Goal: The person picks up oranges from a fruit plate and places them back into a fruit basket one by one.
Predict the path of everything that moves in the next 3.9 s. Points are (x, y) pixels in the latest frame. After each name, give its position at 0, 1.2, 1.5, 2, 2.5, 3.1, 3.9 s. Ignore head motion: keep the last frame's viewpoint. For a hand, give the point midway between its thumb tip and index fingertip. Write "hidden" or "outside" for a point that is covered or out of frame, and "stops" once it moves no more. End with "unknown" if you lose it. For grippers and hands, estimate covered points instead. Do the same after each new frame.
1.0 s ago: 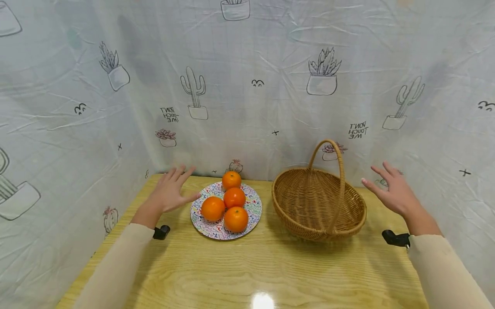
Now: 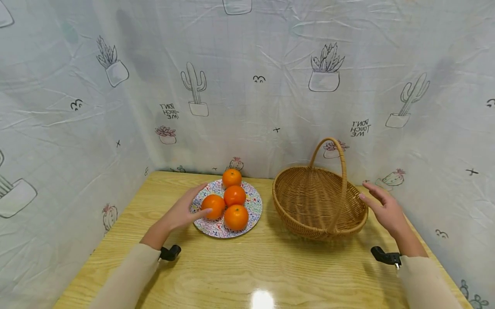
orange: (213, 207) (213, 207) (214, 206) (213, 206) (211, 206) (213, 196) (238, 184)
left hand: (205, 197) (212, 205) (211, 204) (212, 205) (211, 204) (212, 195) (237, 182)

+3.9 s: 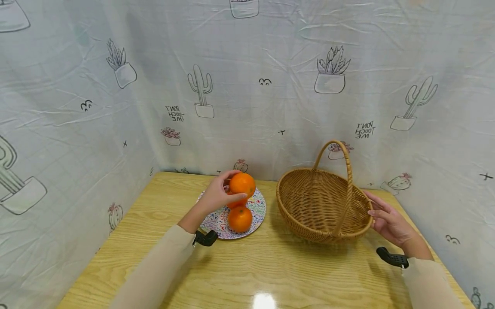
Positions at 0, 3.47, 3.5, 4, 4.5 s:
orange: (242, 185) (324, 184) (323, 185) (317, 189) (327, 197)
left hand: (241, 183) (324, 184) (324, 184) (315, 189) (315, 186)

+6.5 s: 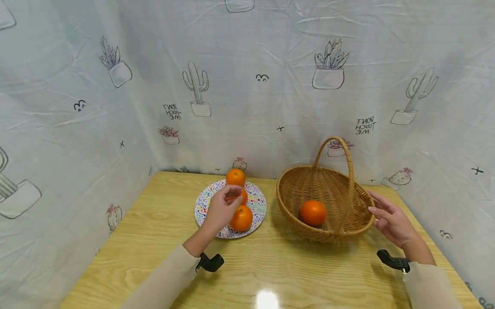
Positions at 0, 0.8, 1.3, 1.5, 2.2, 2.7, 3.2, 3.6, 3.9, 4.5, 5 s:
orange: (241, 218) (241, 218) (240, 218) (240, 217) (241, 218) (243, 216) (247, 203) (255, 192) (260, 185) (274, 177) (286, 173)
left hand: (240, 194) (234, 211) (237, 216) (238, 216) (240, 216) (241, 215) (246, 201) (254, 188) (259, 183) (273, 173) (285, 168)

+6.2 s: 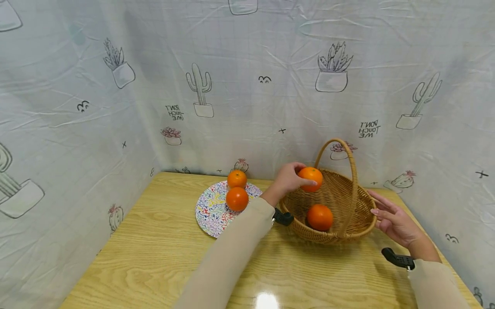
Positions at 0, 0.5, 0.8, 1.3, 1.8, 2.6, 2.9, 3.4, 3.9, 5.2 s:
orange: (310, 179) (311, 187) (308, 189) (314, 199) (310, 217) stops
left hand: (311, 176) (312, 184) (309, 185) (310, 191) (313, 185) (286, 185) (270, 189) (242, 188) (234, 191) (237, 195)

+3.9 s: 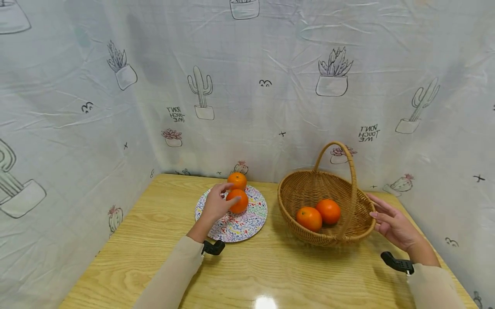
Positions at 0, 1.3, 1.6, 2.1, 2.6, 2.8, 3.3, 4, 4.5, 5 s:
orange: (237, 201) (238, 201) (237, 202) (237, 202) (237, 202) (236, 203) (241, 202) (252, 194) (262, 187) (272, 183)
left hand: (234, 192) (237, 195) (237, 196) (236, 197) (236, 198) (236, 199) (239, 197) (252, 189) (263, 183) (272, 178)

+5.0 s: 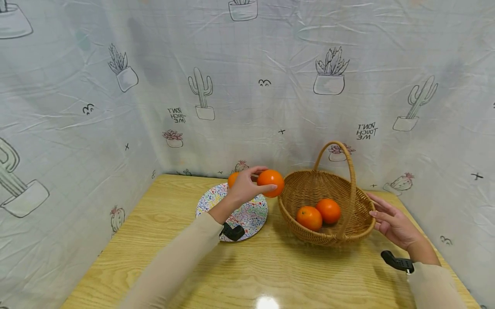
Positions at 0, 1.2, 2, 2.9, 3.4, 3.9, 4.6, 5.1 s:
orange: (271, 183) (288, 178) (300, 184) (309, 195) (315, 203) stops
left hand: (271, 178) (288, 173) (301, 180) (306, 183) (309, 184) (303, 182) (284, 177) (257, 175)

